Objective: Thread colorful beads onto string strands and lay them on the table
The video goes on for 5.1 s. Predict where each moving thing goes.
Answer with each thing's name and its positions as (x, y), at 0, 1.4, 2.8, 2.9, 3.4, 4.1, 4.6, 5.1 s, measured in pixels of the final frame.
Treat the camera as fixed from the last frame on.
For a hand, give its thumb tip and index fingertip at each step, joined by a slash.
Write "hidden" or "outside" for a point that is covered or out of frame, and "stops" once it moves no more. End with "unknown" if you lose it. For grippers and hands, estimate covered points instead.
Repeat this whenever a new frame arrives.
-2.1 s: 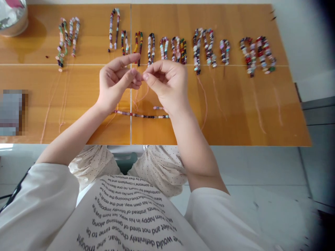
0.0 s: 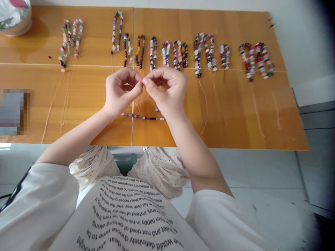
left hand: (151, 81)/(140, 86) (145, 77)/(134, 83) (153, 83)/(151, 95) (154, 85)/(148, 96) (153, 82)/(147, 95) (149, 87)/(150, 71) (153, 86)/(146, 85) (143, 73)/(136, 78)
right hand: (142, 80)/(143, 85) (162, 66)/(160, 75) (168, 57)/(168, 67) (166, 59)/(166, 68) (165, 56)/(166, 69) (158, 58)/(158, 71) (160, 57)/(160, 69) (157, 59)/(159, 74)

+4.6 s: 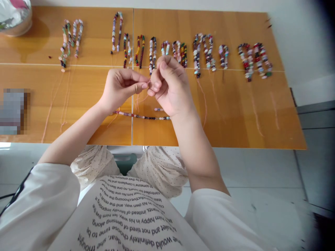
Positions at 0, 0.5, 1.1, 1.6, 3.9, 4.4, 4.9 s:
left hand: (152, 86)/(145, 85) (143, 73)/(136, 78) (148, 74)/(139, 77) (144, 66)/(135, 73) (151, 86)/(141, 83) (149, 82)/(141, 86) (146, 78)/(139, 84)
right hand: (159, 58)/(159, 70) (156, 59)/(158, 74) (155, 60)/(158, 73) (160, 58)/(152, 77) (144, 81)/(148, 84) (141, 82)/(147, 85) (138, 79)/(147, 84)

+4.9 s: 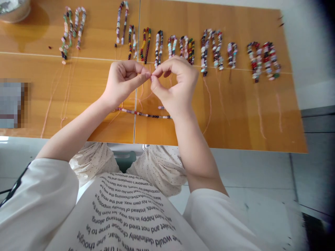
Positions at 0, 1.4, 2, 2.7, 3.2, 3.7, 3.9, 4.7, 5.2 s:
left hand: (153, 73)/(145, 80) (153, 78)/(149, 84) (159, 75)/(149, 81) (155, 75)/(149, 83) (154, 67)/(151, 76) (141, 73)/(147, 78) (142, 80)/(149, 77) (153, 80)/(146, 82) (150, 78)/(148, 82)
right hand: (144, 74)/(153, 80) (145, 77)/(152, 81) (153, 75)/(150, 75) (151, 79)/(150, 76) (156, 72)/(152, 76) (151, 76)/(149, 74) (154, 73)/(152, 73) (151, 74)/(151, 74) (157, 71)/(153, 67)

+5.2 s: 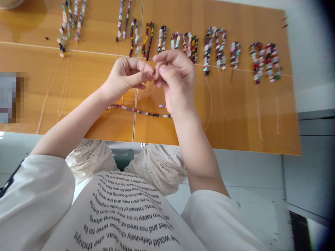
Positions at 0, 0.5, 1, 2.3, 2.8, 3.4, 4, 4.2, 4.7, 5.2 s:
pink and dark bead strand on orange string: (149, 114) (149, 114) (149, 114) (149, 114) (149, 114) (149, 113) (150, 113) (150, 114) (154, 117) (142, 133)
left hand: (152, 75)/(149, 79) (153, 73)/(148, 76) (150, 70)/(147, 74) (146, 75)/(142, 75) (145, 76)/(143, 78) (145, 72)/(144, 74) (152, 63)/(142, 70) (149, 67)/(143, 69) (167, 63)/(167, 49) unknown
right hand: (160, 66)/(156, 62) (162, 62)/(160, 67) (168, 60)/(165, 64) (166, 59)/(163, 68) (168, 57)/(164, 65) (163, 55)/(168, 64) (146, 68)/(146, 74) (150, 66)/(151, 75) (171, 33)/(169, 54) unknown

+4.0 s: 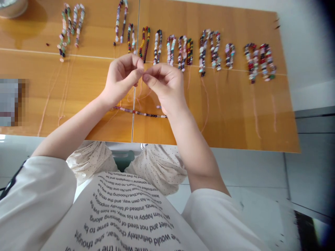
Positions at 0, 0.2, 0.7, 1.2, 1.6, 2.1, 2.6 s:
pink and dark bead strand on orange string: (148, 114) (148, 115) (150, 118) (140, 133) (127, 139) (105, 186) (88, 191)
left hand: (148, 66)/(139, 74) (146, 70)/(140, 73) (161, 67)/(161, 54) unknown
right hand: (143, 72)/(143, 77) (146, 69)/(148, 78) (162, 41)/(163, 59) unknown

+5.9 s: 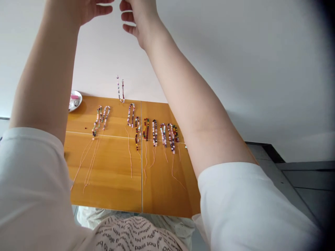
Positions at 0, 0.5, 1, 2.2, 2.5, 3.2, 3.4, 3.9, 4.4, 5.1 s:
pink and dark bead strand on orange string: (121, 98) (117, 109) (116, 113) (116, 117) (116, 117) (116, 117) (116, 117) (116, 117) hidden hidden
purple and white bead loop: (131, 115) (131, 115) (131, 115) (131, 115) (131, 115) (131, 115) (131, 115) (131, 115) (131, 115) (121, 117)
right hand: outside (115, 86)/(115, 88) (111, 146)/(109, 149) (134, 190)/(129, 183) (130, 186)/(128, 171) (128, 187)/(127, 171) (128, 188)/(126, 173) (122, 210)/(121, 189) (124, 202)/(121, 185) (111, 186)/(116, 166)

